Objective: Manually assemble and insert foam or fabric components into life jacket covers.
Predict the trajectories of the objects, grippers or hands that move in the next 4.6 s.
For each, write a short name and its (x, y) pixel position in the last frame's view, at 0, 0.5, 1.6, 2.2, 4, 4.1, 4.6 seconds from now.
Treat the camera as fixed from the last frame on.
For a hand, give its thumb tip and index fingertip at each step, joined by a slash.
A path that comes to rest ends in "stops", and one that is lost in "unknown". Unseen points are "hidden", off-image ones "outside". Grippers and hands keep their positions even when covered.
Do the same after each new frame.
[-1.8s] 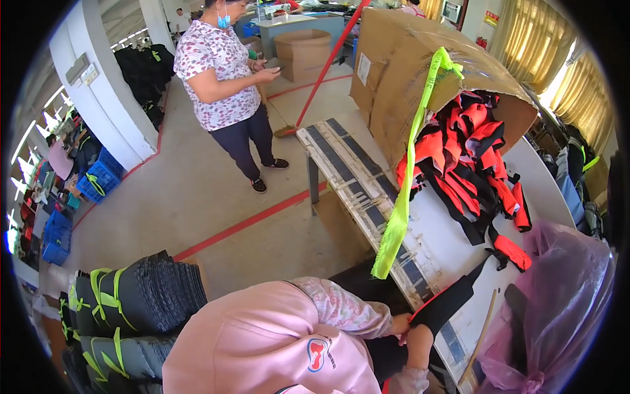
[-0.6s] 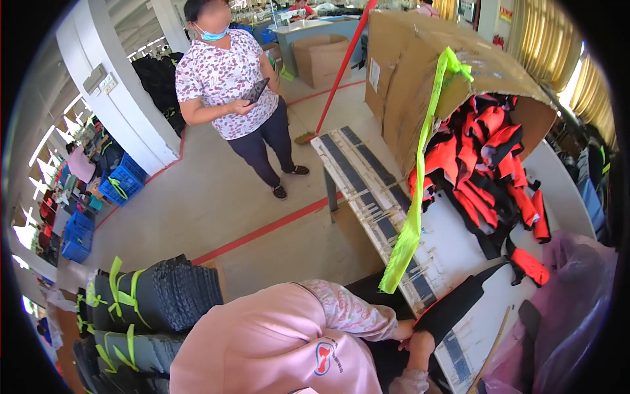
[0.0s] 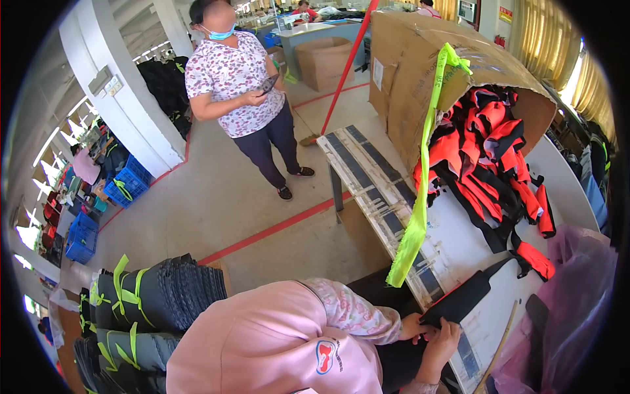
orange and black zippered pouch with strap: (457, 300) (460, 306) (445, 308) (462, 310) (471, 277) (471, 277) (473, 303)
bamboo stick: (499, 345) (499, 345) (499, 345) (499, 345) (479, 357) (461, 361) (452, 367)
left hand: (433, 331)/(429, 336) (428, 333)/(428, 332) (422, 330)/(416, 333) (435, 337)/(427, 343) (470, 226)/(480, 233) (467, 224)/(479, 230) (483, 263)/(489, 263)
right hand: (440, 332)/(447, 321) (434, 335)/(437, 323) (456, 278)/(479, 273) (436, 346)/(442, 339) outside outside (443, 384)/(442, 379)

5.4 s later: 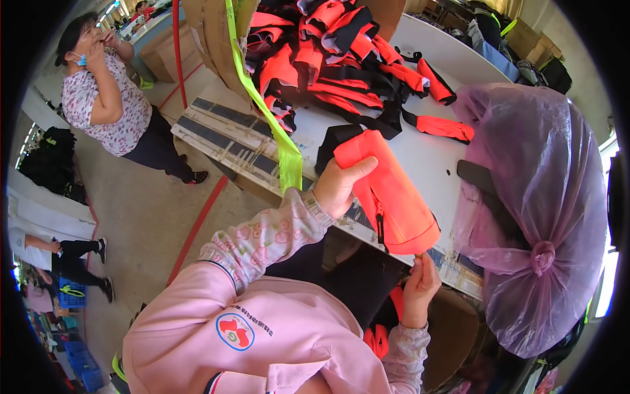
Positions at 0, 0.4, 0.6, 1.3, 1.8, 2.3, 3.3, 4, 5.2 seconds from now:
orange and black zippered pouch with strap: (388, 193) (380, 192) (387, 195) (383, 199) (374, 207) (374, 215) hidden hidden hidden
orange and black zippered pouch with buckle strap: (337, 102) (337, 102) (337, 102) (337, 102) (337, 102) (337, 102) (337, 102) (336, 111) (373, 238)
bamboo stick: (418, 257) hidden hidden hidden (396, 270) (422, 264) (462, 253) (447, 221) (447, 221)
left hand: (373, 160)/(377, 152) (365, 164)/(370, 154) (370, 167)/(375, 150) (375, 172)/(381, 155) (380, 175)/(382, 168) (385, 188)/(386, 180) (371, 282)/(386, 271) (345, 117)/(347, 111) (398, 216)/(392, 207)
right hand: (418, 259)/(418, 254) (402, 259)/(397, 262) (413, 262)/(412, 257) (398, 262)/(390, 265) (402, 276)/(399, 275) (378, 273)/(371, 279) (470, 304)/(463, 304) (438, 235)/(442, 231) (449, 231)/(452, 228)

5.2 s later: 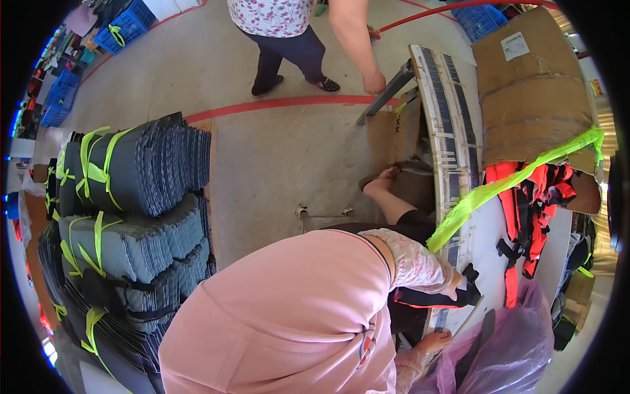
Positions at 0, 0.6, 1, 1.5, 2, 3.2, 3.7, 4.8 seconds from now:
orange and black zippered pouch with buckle strap: (431, 296) (442, 298) (459, 306) (468, 301) (462, 294) (458, 290) (457, 291) (447, 282)
left hand: (453, 301)/(453, 290) (466, 295)/(461, 288) (473, 291)/(466, 289) (436, 297)/(450, 286) (431, 279)/(431, 276) (424, 290)/(423, 287) (430, 281)/(423, 286) (412, 286)/(412, 287)
right hand: (450, 333)/(450, 332) (429, 325)/(452, 321) (426, 314)/(453, 313) (435, 307)/(458, 304) (428, 305)/(452, 298) (422, 304)/(449, 298) (421, 304)/(448, 298) (454, 268)/(474, 274)

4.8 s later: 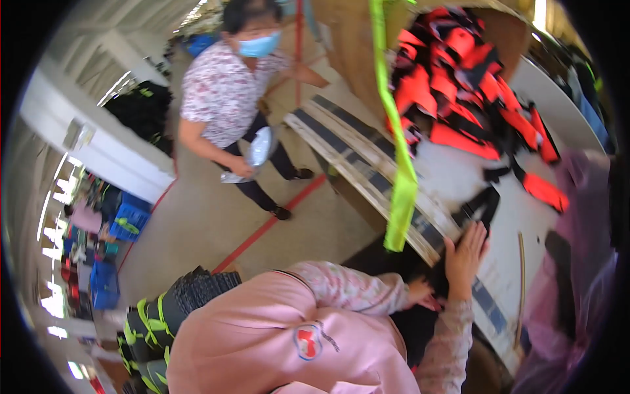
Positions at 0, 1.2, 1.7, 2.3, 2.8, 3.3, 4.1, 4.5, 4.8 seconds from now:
orange and black zippered pouch with buckle strap: (448, 258) (457, 259) (461, 262) (460, 268) (456, 264) (461, 259) (465, 265) (470, 264) (470, 197)
bamboo stick: (522, 288) (519, 271) (501, 301) (435, 339) (438, 309) (440, 333) (449, 321) (452, 318) (486, 310)
left hand: (434, 286)/(437, 286) (442, 283)/(446, 288) (446, 288)/(452, 290) (440, 295)/(446, 298) (440, 301)/(442, 302) (447, 292)/(449, 301) (445, 297)/(445, 303) (452, 289)/(454, 298) (462, 228)/(468, 236)
right hand: (451, 240)/(478, 225) (518, 323)/(525, 315) (480, 362)/(478, 355) (421, 369)/(411, 374) (432, 317)/(422, 324) (418, 364)/(407, 367) (435, 337)/(426, 340) (440, 324)/(430, 327) (476, 351)/(478, 350)

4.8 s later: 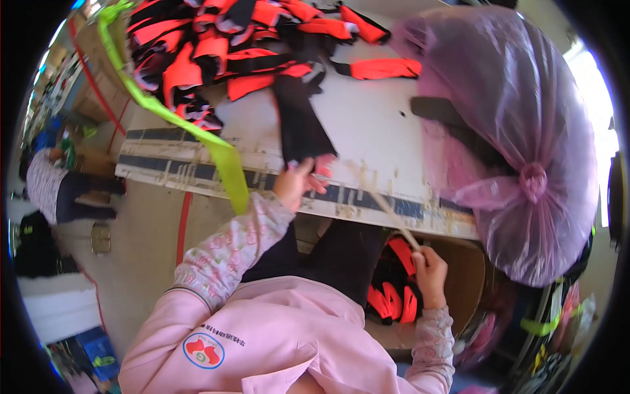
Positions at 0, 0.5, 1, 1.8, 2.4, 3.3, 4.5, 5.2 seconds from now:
orange and black zippered pouch with buckle strap: (302, 126) (339, 147) (335, 144) (342, 153) (341, 163) (348, 188) (358, 177) (339, 179)
bamboo stick: (392, 217) (427, 165) stops
dark gray foam pad: (450, 120) (450, 125) (448, 129) (355, 238) (333, 232) hidden hidden hidden
left hand: (312, 160)/(325, 162) (342, 185)/(346, 197) (340, 182)/(346, 195) (333, 186)/(343, 186) (350, 209)/(359, 199) (339, 232)/(339, 214) (357, 223)/(359, 229) (339, 220)/(341, 222)
right hand: (417, 254)/(420, 251) (452, 130)/(450, 125) (451, 131)/(445, 125) (375, 232)/(379, 221) (349, 263)/(343, 234) (334, 241)/(334, 244) (341, 225)/(348, 223) (338, 236)/(332, 231)

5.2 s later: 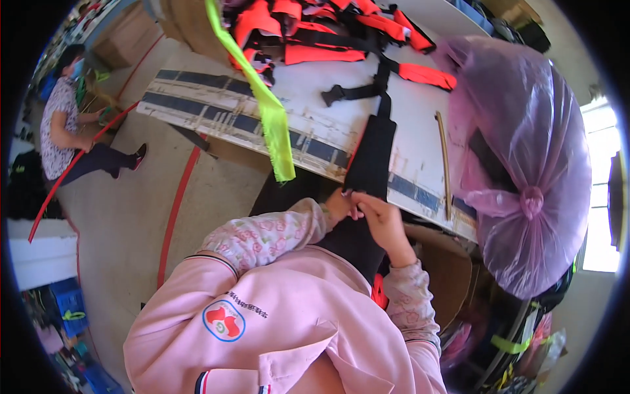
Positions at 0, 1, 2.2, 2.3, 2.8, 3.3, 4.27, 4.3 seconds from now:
orange and black zippered pouch with buckle strap: (372, 158) (366, 156) (359, 147) (364, 150) (386, 178) (390, 181) (431, 298) (431, 298)
left hand: (362, 195)/(363, 199) (353, 182)/(361, 191) (356, 186)/(357, 196) (361, 189)/(362, 198) (358, 123)/(385, 130) (395, 143)/(406, 137) (287, 64)/(289, 52) (288, 64)/(289, 53)
right hand: (366, 208)/(361, 202) (365, 203)/(366, 186) (360, 201)/(361, 180) (372, 208)/(371, 190) (403, 220)/(408, 205) (397, 220)/(400, 206) (471, 313)/(476, 307) (467, 310)/(472, 304)

